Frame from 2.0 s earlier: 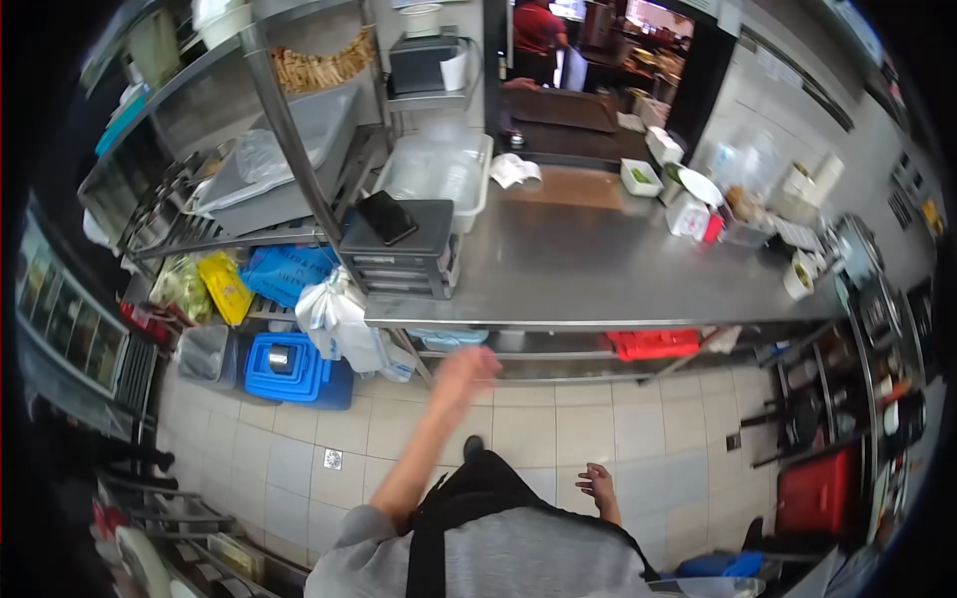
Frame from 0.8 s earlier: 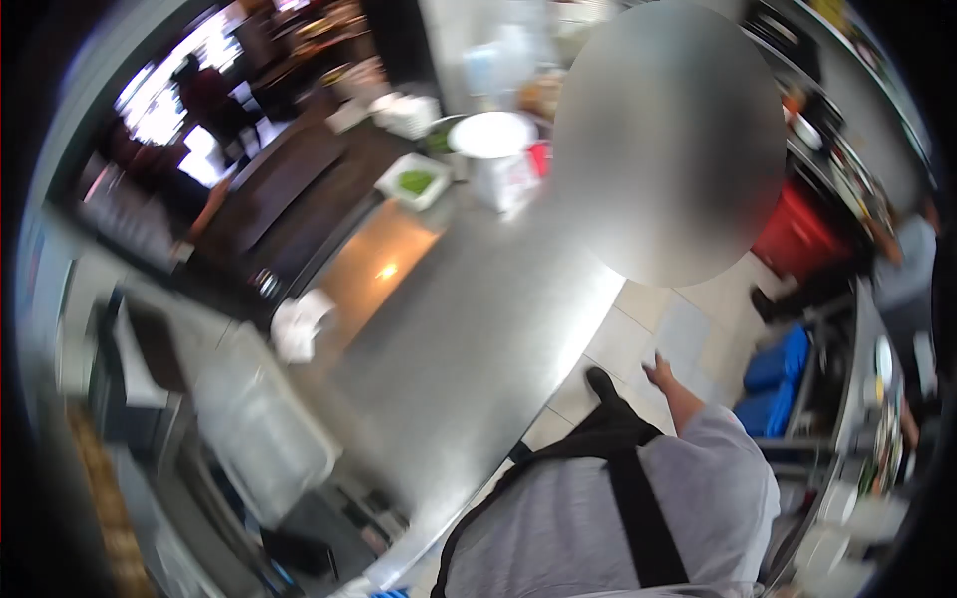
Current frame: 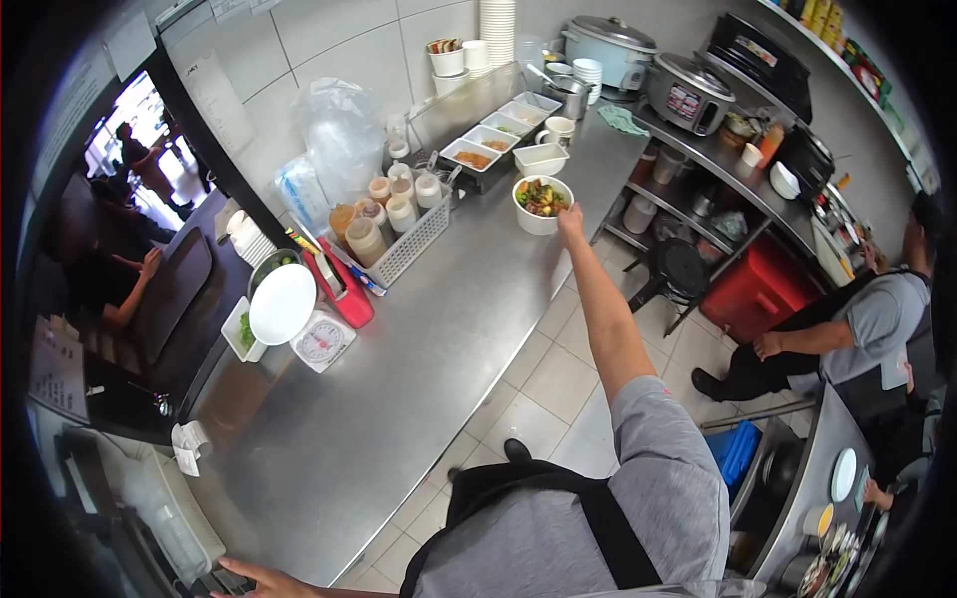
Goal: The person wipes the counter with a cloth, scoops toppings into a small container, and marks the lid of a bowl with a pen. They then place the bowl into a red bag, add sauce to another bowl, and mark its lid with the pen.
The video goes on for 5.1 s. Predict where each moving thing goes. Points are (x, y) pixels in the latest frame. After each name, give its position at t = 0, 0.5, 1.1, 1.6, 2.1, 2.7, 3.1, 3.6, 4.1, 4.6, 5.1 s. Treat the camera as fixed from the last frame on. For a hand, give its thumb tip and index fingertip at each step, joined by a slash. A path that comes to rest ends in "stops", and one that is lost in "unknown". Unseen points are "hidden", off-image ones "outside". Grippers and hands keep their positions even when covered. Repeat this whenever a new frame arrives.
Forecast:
white paper bowl of food: (543, 203) (438, 269) stops
green cloth: (622, 120) (622, 120) (622, 120) (607, 131) (542, 219) (492, 216) (495, 217) (507, 221) stops
white kitchen scale: (302, 321) (302, 321) (302, 321) (302, 321) (302, 321) (295, 317) (313, 357) (394, 290) (594, 40) outside outside
left hand: (217, 560)/(196, 597) (297, 397)/(243, 405) (538, 201)/(523, 176) (565, 202)/(550, 189) (515, 200)/(535, 219) (340, 318)/(289, 352) (362, 354)/(313, 396) (418, 258)/(371, 289) (614, 54)/(588, 44) outside outside
right hand: (561, 209)/(569, 204) (520, 238)/(541, 227) (597, 129)/(603, 116) (603, 149)/(602, 148) (546, 207)/(537, 206) (492, 229)/(494, 208) (493, 224)/(499, 196) (669, 205)/(684, 188) (703, 163)/(714, 150) (722, 165)/(732, 162) (723, 172)/(730, 165)

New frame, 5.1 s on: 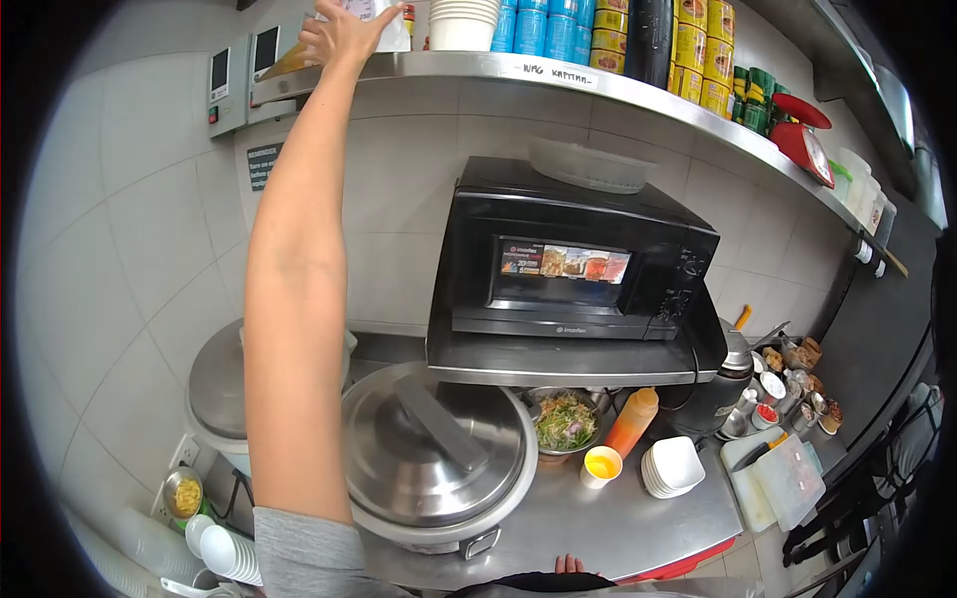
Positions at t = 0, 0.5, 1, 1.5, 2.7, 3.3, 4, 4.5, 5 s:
left hand: (392, 16)/(317, 4) (404, 95)/(370, 64) outside unknown

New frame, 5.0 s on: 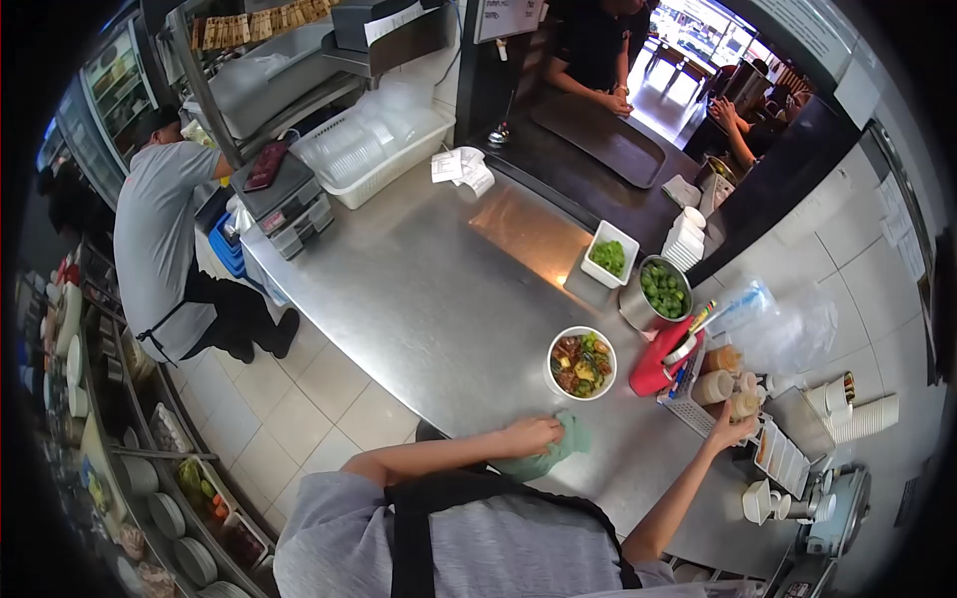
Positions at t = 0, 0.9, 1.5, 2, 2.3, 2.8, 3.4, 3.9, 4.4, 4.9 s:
green cloth: (550, 447) (585, 437) stops
clear round plastic lid: hidden hidden hidden hidden hidden hidden (454, 132) (613, 359) (587, 362) (589, 369)
left hand: (552, 450)/(555, 436) (406, 86)/(401, 86) (387, 111)/(396, 89) (369, 113)/(354, 98) (348, 113)/(330, 105) (356, 128)/(346, 123) (438, 172)/(438, 161) (577, 322)/(584, 310) (589, 340)/(599, 324) (598, 352)/(613, 333)
right hand: (729, 400)/(753, 406) (584, 427)/(613, 420) (647, 431)/(678, 430) (642, 508)/(667, 513) (624, 535)/(650, 541) (615, 524)/(643, 529) (647, 365)/(672, 355) (639, 373)/(642, 362) (597, 357)/(621, 341) (647, 385)/(657, 381)

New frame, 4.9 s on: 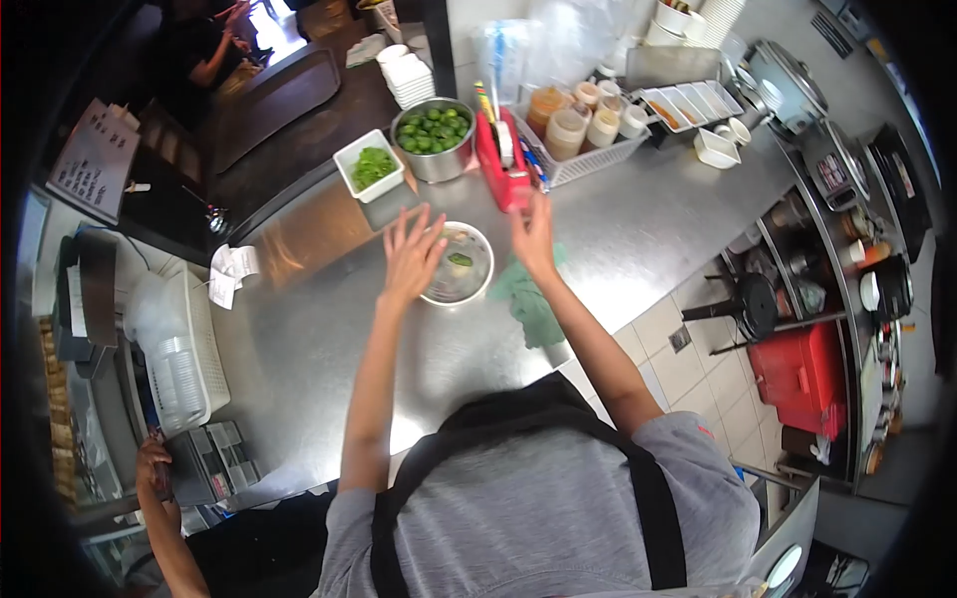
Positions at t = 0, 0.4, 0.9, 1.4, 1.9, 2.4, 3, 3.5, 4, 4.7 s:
white paper bowl of food: (455, 265) (452, 262) (452, 262) (452, 262) (445, 264) (404, 290) (400, 294) (400, 294) (400, 294) (415, 311)
clear round plastic lid: (455, 263) (452, 260) (452, 260) (452, 260) (445, 263) (404, 289) (400, 292) (400, 292) (400, 292) (415, 309)
yellow marker pen: (486, 103) (486, 103) (486, 103) (486, 103) (486, 103) (486, 103) (483, 79) (519, 254) (493, 199) (416, 276)
black marker cap: hidden hidden hidden hidden hidden hidden hidden (504, 296) (375, 341) (384, 351)
strip of clear tape: hidden (526, 158) (573, 302) (523, 273) (489, 256) hidden hidden hidden hidden hidden
strip of clear tape: hidden hidden (514, 176) (389, 211) (402, 268) hidden hidden hidden hidden hidden
left hand: (445, 241)/(435, 214) (497, 174)/(507, 185) (520, 183)/(516, 185) (401, 208)/(396, 205) (393, 261)/(391, 253) (356, 284)/(344, 276) (444, 258)/(408, 218) (514, 297)/(509, 318) (400, 326)/(389, 337) (411, 338)/(397, 348)
right hand: (510, 208)/(513, 193) (518, 165)/(535, 150) (572, 303)/(585, 297) (539, 272)/(532, 274) (493, 244)/(484, 249) (483, 200)/(477, 193) (466, 94)/(464, 78) (501, 223)/(482, 238) (508, 158)/(473, 197) (396, 308)/(409, 296)

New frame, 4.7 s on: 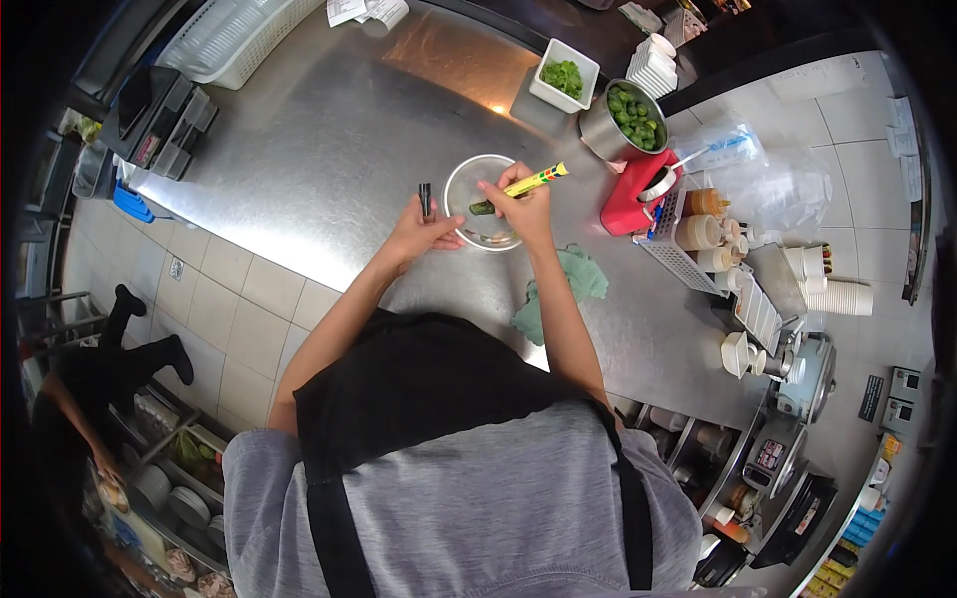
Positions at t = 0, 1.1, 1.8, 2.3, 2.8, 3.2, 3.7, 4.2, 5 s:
white paper bowl of food: (487, 203) (489, 203) (490, 203) (490, 202) (489, 203) (490, 202) (490, 204) (489, 203) (491, 182)
clear round plastic lid: (487, 202) (489, 201) (490, 202) (490, 201) (489, 201) (490, 201) (491, 202) (490, 201) (494, 180)
yellow marker pen: (526, 184) (534, 179) (537, 176) (540, 174) (541, 174) (558, 174) (549, 171) (549, 173) (534, 175)
black marker cap: (425, 200) (425, 200) (424, 200) (424, 201) (425, 201) (423, 200) (424, 199) (424, 199) (489, 207)
left hand: (460, 217)/(435, 210) (461, 219)/(436, 210) (460, 218)/(436, 211) (460, 218)/(436, 211) (461, 218)/(436, 211) (460, 218)/(435, 211) (460, 218)/(436, 210) (460, 218)/(437, 210) (497, 217)/(483, 202)
right hand: (484, 185)/(505, 190) (497, 178)/(513, 187) (502, 179)/(516, 188) (505, 178)/(519, 188) (508, 177)/(522, 186) (517, 171)/(530, 182) (516, 171)/(529, 183) (522, 171)/(534, 183) (497, 174)/(523, 178)

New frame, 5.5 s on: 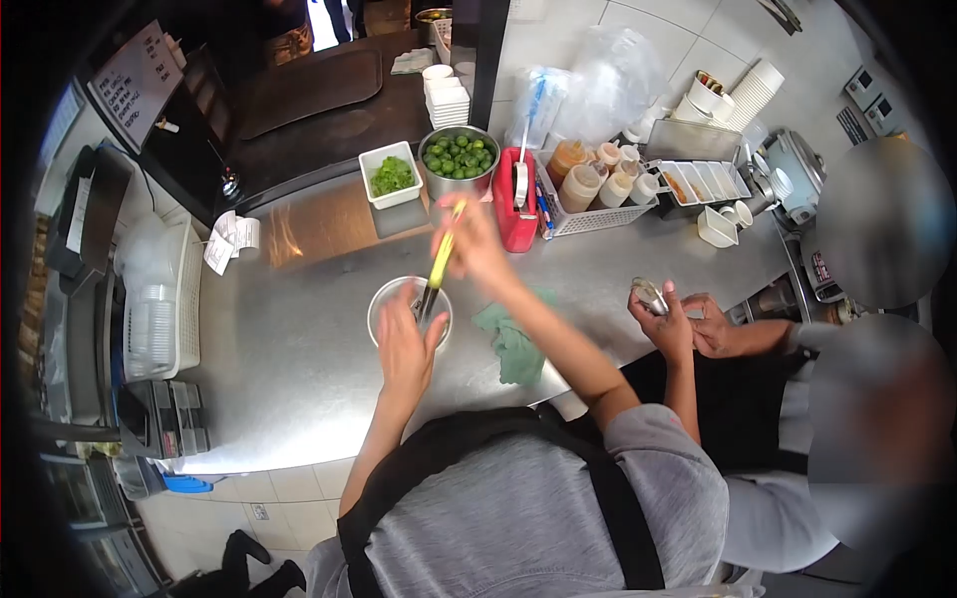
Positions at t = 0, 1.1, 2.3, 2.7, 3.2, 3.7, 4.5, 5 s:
green cloth: (514, 344) (516, 312) (526, 297) (519, 298) (515, 302) (507, 307) stops
yellow marker pen: (443, 259) (523, 140) stops
small clear sauce cup: hidden hidden hidden hidden (661, 104) (659, 230) stops
left hand: (444, 325)/(414, 296) (488, 327)/(485, 322) (587, 319)/(591, 298) (608, 287)/(607, 269) (610, 287)/(608, 270) (658, 250)/(653, 222) (675, 238)/(634, 207) (676, 242)/(656, 216)
right hand: (459, 206)/(455, 194) (511, 322)/(512, 313) (669, 104)/(673, 99) (656, 113)/(661, 105) (660, 97)/(670, 89) (670, 235)/(669, 217) (673, 185)/(669, 181) (665, 182)/(661, 180)

